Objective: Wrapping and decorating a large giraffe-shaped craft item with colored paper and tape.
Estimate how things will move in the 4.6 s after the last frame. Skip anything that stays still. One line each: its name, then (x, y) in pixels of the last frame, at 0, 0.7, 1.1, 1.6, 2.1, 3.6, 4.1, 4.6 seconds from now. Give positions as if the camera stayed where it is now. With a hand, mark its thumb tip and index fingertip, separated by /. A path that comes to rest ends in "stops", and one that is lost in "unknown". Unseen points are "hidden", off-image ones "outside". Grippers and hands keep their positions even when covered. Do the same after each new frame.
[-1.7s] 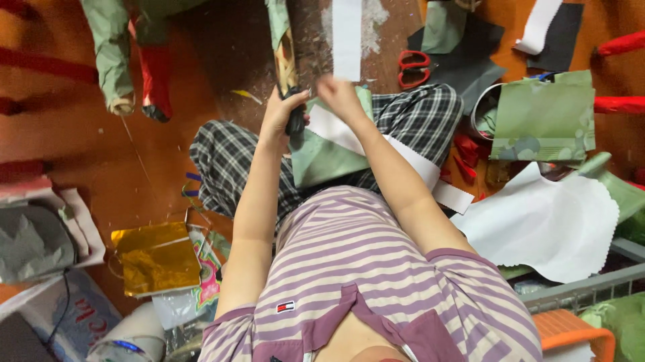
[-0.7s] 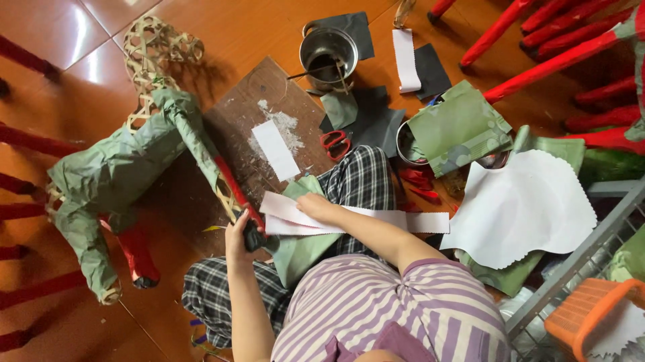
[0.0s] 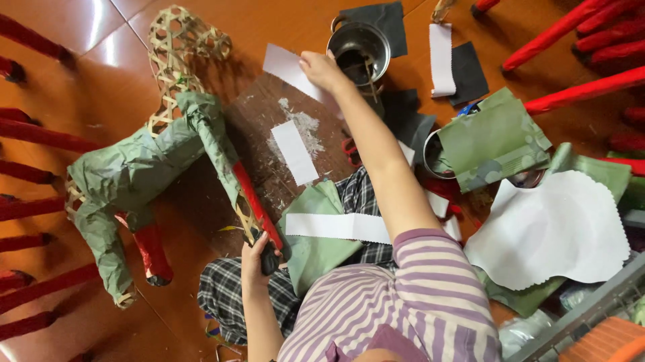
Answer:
paper-covered bamboo giraffe figure: (144, 161) (132, 157) (138, 149) (153, 149) (159, 171) (182, 190) (182, 188) (165, 161)
long red paper strip with white back: (317, 88) (365, 75) (353, 73) (347, 162) (321, 228) (309, 226) (307, 221) (310, 200)
left hand: (264, 233)/(264, 227) (261, 221)/(257, 218) (264, 215)/(260, 208) (271, 208)/(260, 199) (237, 249)/(251, 240) (262, 237)/(270, 240) (268, 235)/(265, 225) (280, 223)/(275, 217)
right hand: (298, 57)/(303, 60) (328, 64)/(332, 58) (329, 73)/(331, 74) (308, 171)/(292, 151) (278, 242)/(258, 231) (291, 227)/(289, 225) (291, 225)/(290, 222) (297, 213)/(301, 225)

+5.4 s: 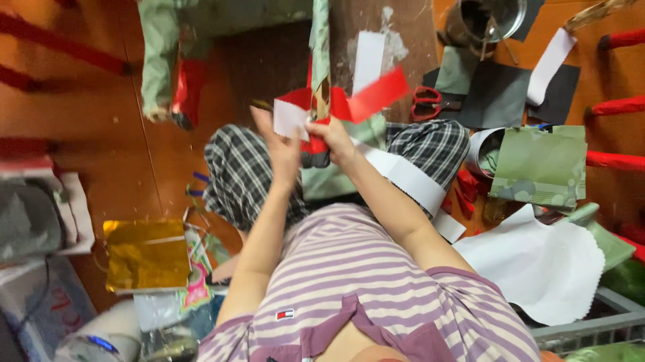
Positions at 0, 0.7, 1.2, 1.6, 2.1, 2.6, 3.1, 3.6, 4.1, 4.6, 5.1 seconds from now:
paper-covered bamboo giraffe figure: (242, 12) (220, 38) (190, 49) (182, 50) (231, 28) (238, 23) (241, 26) (240, 32) (238, 29) stops
long red paper strip with white back: (363, 103) (268, 60) (340, 104) (365, 86) (350, 95) (354, 59) (341, 104) (349, 99) (324, 82) (302, 30) (348, 85)
left hand: (297, 129)/(253, 108) (295, 82)/(295, 94) (316, 133)/(302, 119) (318, 134)/(291, 106) (331, 144)/(290, 104) (356, 94)/(364, 62) (323, 119)/(306, 88) (320, 122)/(299, 89) (324, 123)/(292, 87) (321, 46)/(317, 18) (319, 97)/(299, 72)
right hand: (306, 126)/(304, 119) (293, 138)/(318, 100) (330, 124)/(326, 124) (322, 118)/(314, 116) (305, 109)/(300, 110) (334, 107)/(336, 92) (360, 105)/(357, 103) (316, 101)/(305, 104) (305, 87)/(305, 94) (314, 87)/(328, 68) (329, 90)/(324, 88)

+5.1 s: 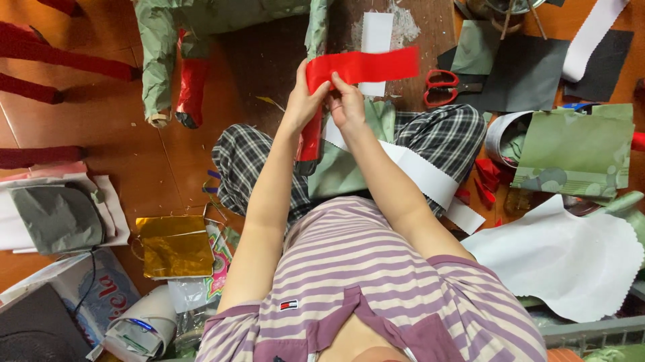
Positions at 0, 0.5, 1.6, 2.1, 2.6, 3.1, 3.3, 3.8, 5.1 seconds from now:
paper-covered bamboo giraffe figure: (237, 12) (228, 5) outside outside outside outside outside outside (210, 18)
long red paper strip with white back: (358, 66) (302, 72) (331, 39) (305, 105) (312, 85) (306, 101) (308, 105) (300, 128) (302, 107)
wooden glue stick: (536, 20) (536, 20) (536, 20) (536, 20) (536, 20) (536, 20) outside (504, 3) (349, 121)
left hand: (327, 83)/(305, 57) (323, 82)/(297, 51) (324, 55)/(294, 20) (319, 56)/(301, 28) (312, 42)/(264, 2) (295, 41)/(268, 2) (300, 42)/(277, 5) (298, 43)/(293, 22) (245, 42)/(287, 22)
right hand: (338, 73)/(333, 72) (303, 51)/(299, 57) (330, 47)/(327, 45) (299, 27)/(306, 26) (302, 21)/(298, 15) outside (521, 6)/outside (510, 16)/(511, 17) (380, 102)/(368, 82)

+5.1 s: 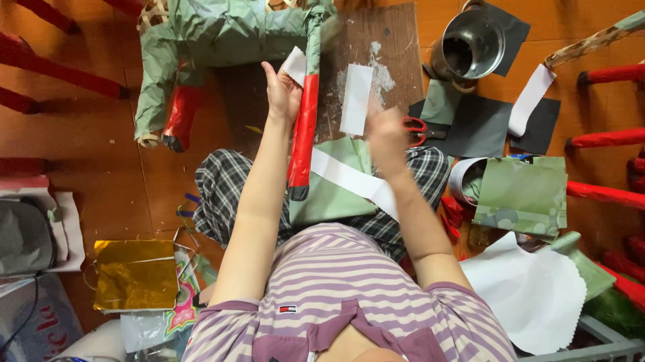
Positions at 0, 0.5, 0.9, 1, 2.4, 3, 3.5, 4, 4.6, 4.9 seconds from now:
paper-covered bamboo giraffe figure: (237, 35) (237, 26) (241, 24) (239, 13) (259, 47) (259, 43) (295, 11) stops
long red paper strip with white back: (306, 121) (304, 117) (309, 109) (307, 107) (323, 115) (408, 80) (434, 83) stops
wooden glue stick: (377, 101) (469, 69) (475, 75) stops
left hand: (263, 60)/(301, 49) (288, 52)/(297, 37) (292, 53)/(299, 40) (311, 66)/(297, 48) (173, 154)/(190, 143) (245, 112)/(234, 102) (257, 147)/(243, 134) (278, 158)/(275, 157) (445, 180)/(452, 173) (451, 172)/(460, 163)
right hand: (379, 118)/(371, 100) (420, 70)/(431, 52) (316, 60)/(317, 70) (320, 56)/(319, 66) (341, 104)/(324, 106) (443, 82)/(419, 80) (458, 127)/(457, 127) (452, 127)/(451, 135) (466, 121)/(460, 122) (507, 114)/(504, 117)

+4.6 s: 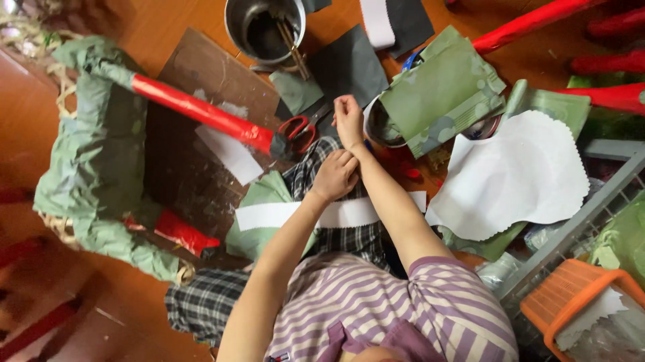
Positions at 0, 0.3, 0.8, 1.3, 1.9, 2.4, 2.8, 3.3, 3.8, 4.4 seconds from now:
paper-covered bamboo giraffe figure: (96, 156) (96, 156) (96, 156) (96, 156) (96, 156) (96, 156) (96, 156) (137, 212) (141, 209) (150, 208)
dark grey paper sheet: (410, 24) (410, 24) (404, 19) (378, 87) (253, 238) (220, 248) (211, 242) (182, 258) (188, 239) (209, 231)
left hand: (355, 174)/(355, 164) (352, 165)/(352, 152) (348, 164)/(349, 148) (350, 161)/(343, 144) (255, 261)/(251, 247) (203, 267)/(213, 253) (197, 261)/(207, 245) (201, 253)/(195, 238) (184, 235)/(188, 225) (187, 232)/(183, 216)
right hand: (337, 99)/(334, 103) (370, 58)/(369, 62) (401, 42)/(401, 38) (372, 117)/(373, 110) (258, 273)/(246, 268) (231, 218)/(235, 214) (223, 261)/(198, 268) (182, 247)/(184, 243) (179, 238)/(173, 228) (212, 188)/(211, 187)

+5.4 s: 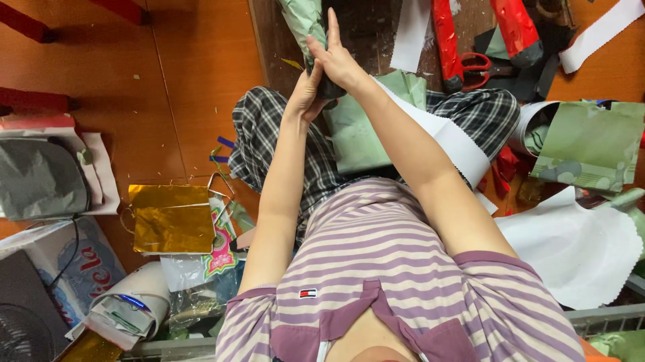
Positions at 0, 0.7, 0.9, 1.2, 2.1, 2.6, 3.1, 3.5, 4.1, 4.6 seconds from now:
paper-covered bamboo giraffe figure: (300, 15) (292, 20) (294, 24) (300, 29) (288, 30) (286, 29) outside outside outside outside
long red paper strip with white back: (443, 136) (443, 136) (443, 136) (443, 136) (439, 139) (446, 137) (618, 24) (552, 16) outside (449, 38)
dark grey paper sheet: (326, 85) (318, 86) (316, 90) (312, 100) (309, 105) (304, 102) (287, 105) (285, 99) (290, 97) (316, 83)
left hand: (316, 60)/(332, 61) (322, 73)/(322, 70) (319, 78)/(317, 74) (318, 88)/(314, 77) (315, 89)/(312, 80) (309, 87)/(309, 78) (292, 91)/(294, 84) (286, 90)/(287, 85) (286, 84)/(288, 77) (295, 62)/(318, 66)
right hand: (307, 41)/(332, 6) (404, 33)/(415, 3) (471, 31)/(481, 23) unknown

